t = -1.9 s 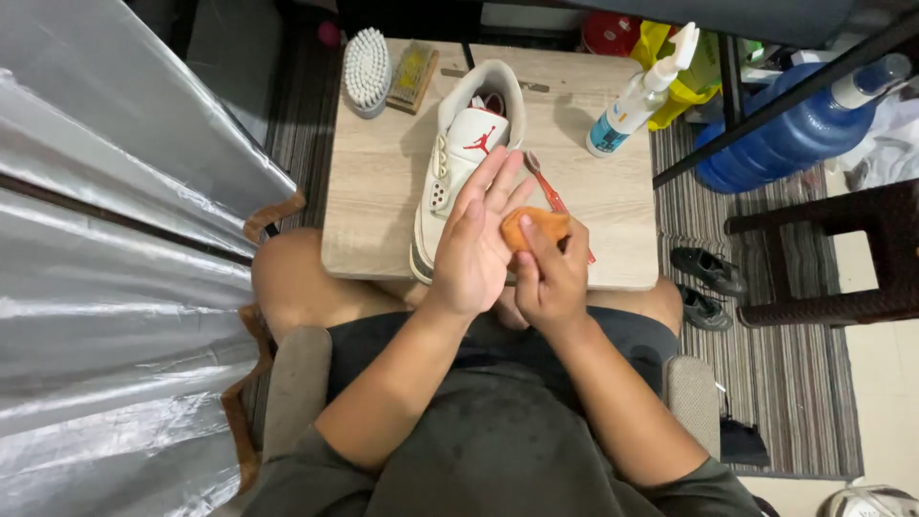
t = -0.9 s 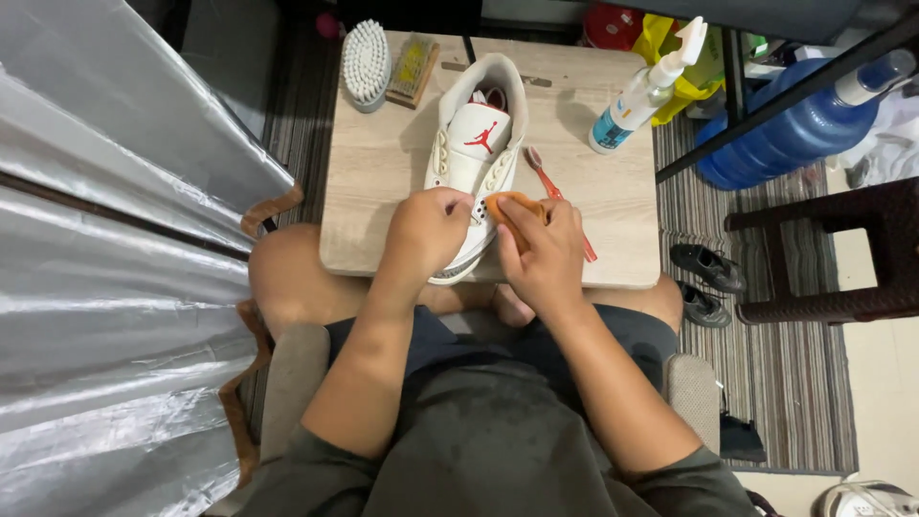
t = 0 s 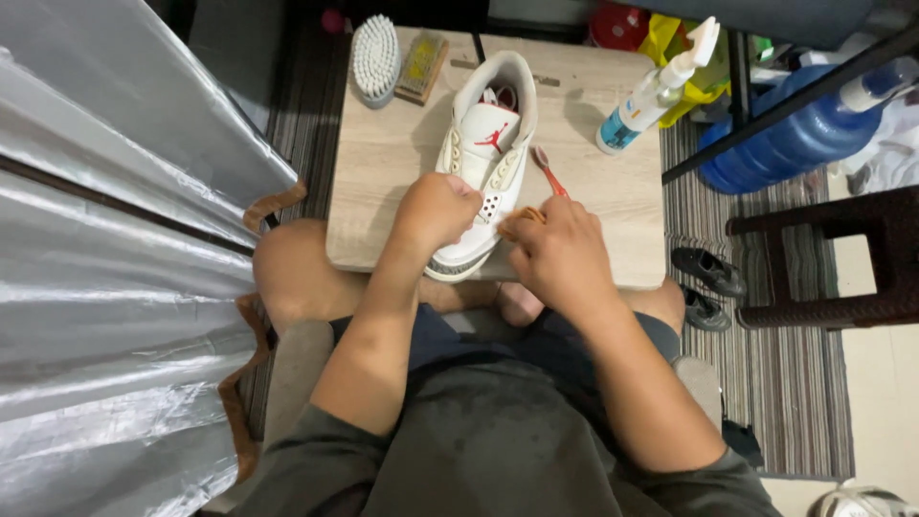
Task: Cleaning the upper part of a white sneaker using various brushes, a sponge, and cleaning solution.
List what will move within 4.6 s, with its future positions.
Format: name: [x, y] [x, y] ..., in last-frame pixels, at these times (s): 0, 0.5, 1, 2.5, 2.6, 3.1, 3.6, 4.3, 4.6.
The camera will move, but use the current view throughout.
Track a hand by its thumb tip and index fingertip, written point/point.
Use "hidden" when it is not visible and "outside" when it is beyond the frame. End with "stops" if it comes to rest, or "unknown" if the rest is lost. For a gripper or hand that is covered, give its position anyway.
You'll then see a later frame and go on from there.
orange cleaning cloth: [523, 220] [509, 225] [505, 205] [535, 232] [531, 238] [501, 207] [518, 242] [528, 239] [530, 215]
left hand: [477, 200]/[475, 208] [477, 201]/[478, 211] [470, 198]/[479, 207] [519, 192]/[504, 165] [518, 194]/[505, 167] [482, 147]/[506, 177] [499, 163]/[498, 176] [501, 164]/[503, 178] [494, 171]/[498, 188]
right hand: [520, 244]/[513, 231] [498, 248]/[489, 222] [493, 230]/[493, 200] [531, 245]/[538, 208] [523, 245]/[529, 207] [489, 233]/[486, 201] [508, 261]/[507, 239] [519, 257]/[517, 236] [518, 234]/[520, 204]

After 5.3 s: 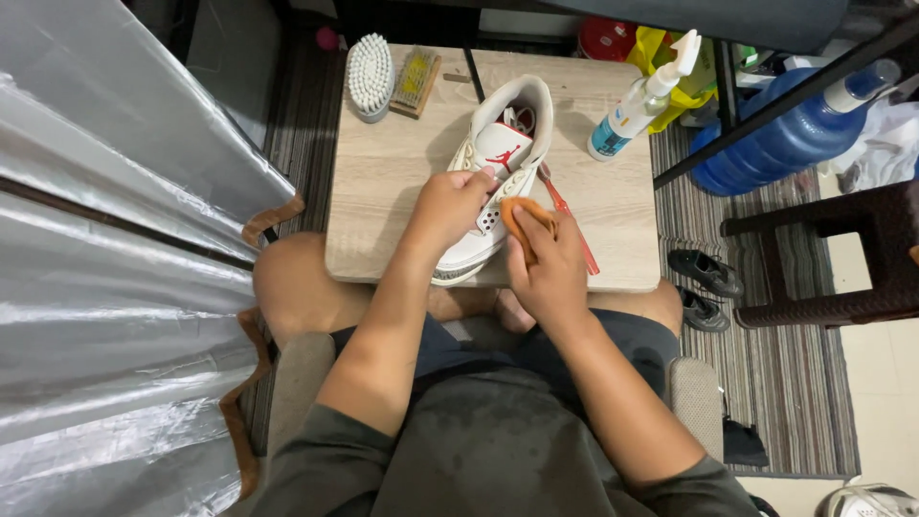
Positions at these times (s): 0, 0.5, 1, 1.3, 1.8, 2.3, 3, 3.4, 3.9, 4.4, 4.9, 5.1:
white sneaker: [491, 178] [492, 180] [495, 197] [492, 222] [481, 230] [470, 226] [472, 225] [457, 209] [460, 209] [461, 206] [437, 207] [422, 208]
orange cleaning cloth: [524, 218] [502, 247] [568, 245] [539, 241] [561, 224] [541, 224] [477, 274] [489, 234] [515, 260] [527, 256] [525, 222] [537, 224]
left hand: [493, 178]/[495, 196] [513, 193]/[505, 193] [467, 206]/[477, 201] [474, 219]/[486, 212] [476, 212]/[479, 230] [452, 202]/[464, 204] [468, 212]/[473, 215] [460, 192]/[469, 196] [473, 194]/[484, 199] [500, 199]/[497, 189] [456, 231]/[461, 221] [431, 234]/[436, 218]
right hand: [516, 234]/[515, 206] [497, 267]/[486, 244] [560, 260]/[562, 229] [522, 260]/[532, 225] [546, 242]/[563, 201] [538, 241]/[548, 190] [476, 300]/[464, 284] [479, 259]/[470, 230] [515, 279]/[505, 257] [527, 269]/[523, 252] [520, 237]/[547, 197] [532, 236]/[558, 202]

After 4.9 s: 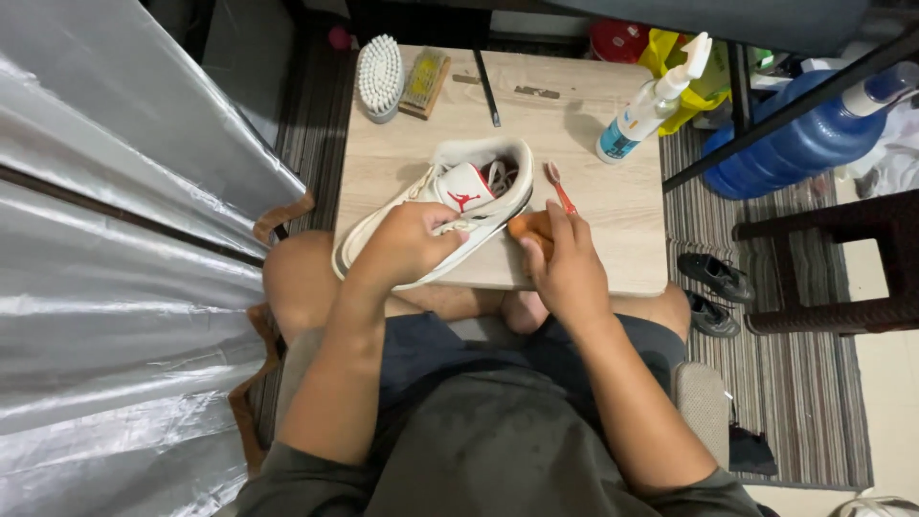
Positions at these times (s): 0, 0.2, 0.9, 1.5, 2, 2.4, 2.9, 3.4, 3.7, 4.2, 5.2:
white sneaker: [442, 211] [428, 212] [424, 216] [413, 218] [437, 217] [430, 204] [441, 228] [441, 242] [441, 238] [443, 239] [452, 239]
orange cleaning cloth: [530, 227] [541, 229] [540, 213] stops
left hand: [461, 235]/[467, 225] [436, 237]/[441, 222] [425, 225]/[436, 207] [491, 221]/[479, 218] [471, 193]/[482, 205] [392, 136]/[417, 154] [421, 160]/[437, 164] [412, 158]/[419, 161] [410, 151]/[432, 156] [427, 162]/[439, 146] [440, 162]/[449, 151]
right hand: [524, 242]/[552, 202] [537, 240]/[563, 207] [525, 251]/[550, 213] [526, 247]/[545, 211] [522, 243]/[538, 205] [522, 243]/[538, 205] [508, 243]/[536, 216] [520, 238]/[543, 205] [490, 270]/[493, 230] [488, 274]/[486, 236] [654, 120]/[722, 92]

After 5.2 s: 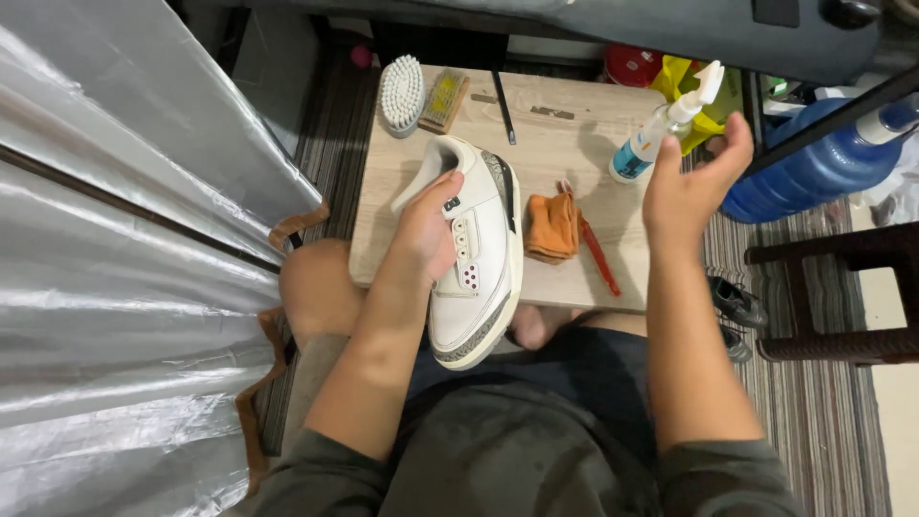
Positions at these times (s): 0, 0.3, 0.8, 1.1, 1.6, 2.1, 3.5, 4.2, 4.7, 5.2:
white sneaker: [468, 248] [469, 248] [472, 247] [474, 245] [467, 244] [426, 214] [435, 215] [433, 217] [445, 210] [450, 209]
orange cleaning cloth: [551, 227] [551, 227] [551, 227] [551, 227] [551, 227] [551, 227] [551, 227] [551, 227] [545, 218] [503, 217]
spray bottle with blue label: [656, 135] [661, 129] [674, 204] [606, 288] [584, 321] [559, 310] [574, 298] [673, 182] stops
left hand: [460, 174]/[469, 163] [461, 175]/[472, 166] [467, 168]/[474, 163] [478, 179]/[476, 166] [467, 182]/[468, 171] [461, 197]/[469, 182] [446, 238]/[450, 222] [445, 236]/[455, 228] [467, 217]/[474, 208] [462, 214]/[472, 212]
right hand: [672, 140]/[740, 115] [653, 113]/[721, 89] [673, 185]/[722, 142] [620, 258]/[616, 206] [583, 276]/[561, 243] [544, 269]/[543, 260] [554, 272]/[557, 260] [691, 157]/[720, 136] [530, 252]/[547, 216] [507, 227]/[520, 204]

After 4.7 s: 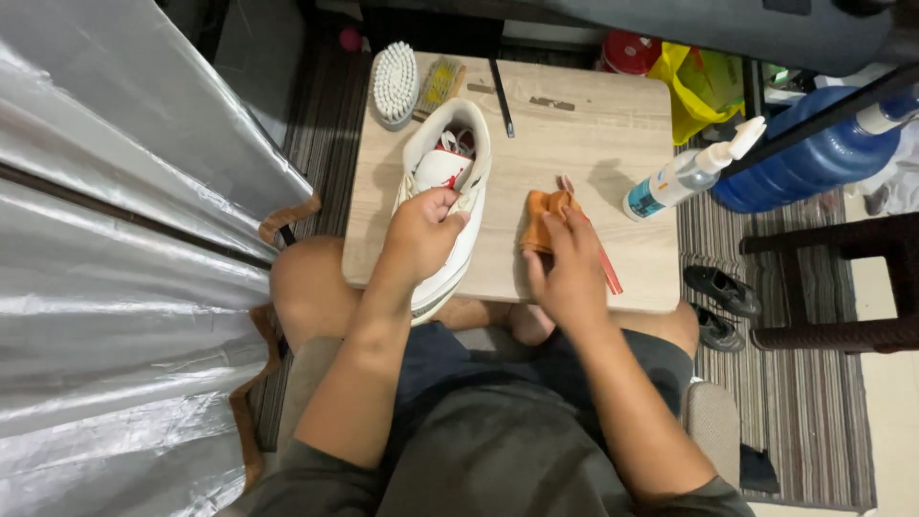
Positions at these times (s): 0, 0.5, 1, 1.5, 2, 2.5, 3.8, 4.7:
white sneaker: [441, 208] [446, 207] [447, 208] [449, 208] [451, 208] [451, 210] [450, 209] [478, 218]
orange cleaning cloth: [546, 218] [503, 218] [474, 262] [502, 197] [467, 278] [484, 219] [469, 291] [549, 247]
left hand: [464, 215]/[471, 205] [459, 213]/[469, 210] [460, 212]/[468, 208] [460, 213]/[471, 210] [459, 208]/[470, 204] [457, 209]/[467, 207] [456, 207]/[466, 205] [480, 197]/[484, 184]
right hand: [529, 250]/[547, 214] [505, 226]/[518, 201] [473, 292]/[475, 268] [501, 227]/[506, 195] [475, 310]/[470, 290] [483, 244]/[486, 226] [485, 313]/[478, 299] [551, 264]/[548, 249]

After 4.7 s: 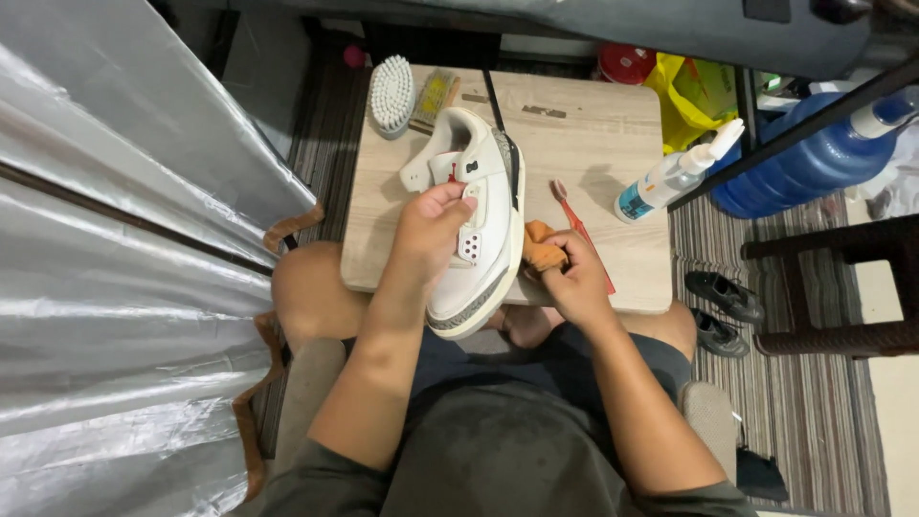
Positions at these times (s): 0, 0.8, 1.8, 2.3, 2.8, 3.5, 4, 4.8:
white sneaker: [472, 220] [451, 212] [452, 211] [449, 198] [455, 206] [461, 218] [463, 215] [445, 213]
orange cleaning cloth: [541, 247] [535, 245] [533, 245] [534, 244] [526, 251] [486, 285] [490, 241] [536, 244]
left hand: [475, 200]/[479, 187] [432, 194]/[436, 180] [468, 179]/[441, 175] [448, 183]/[455, 176] [461, 195]/[456, 215] [478, 203]/[483, 220] [488, 199]/[500, 215] [469, 222]/[483, 203]
right hand: [546, 266]/[543, 251] [548, 263]/[546, 248] [545, 265]/[542, 250] [549, 271]/[540, 246] [527, 269]/[523, 248] [494, 310]/[472, 283] [489, 267]/[484, 232] [548, 248]/[580, 229]

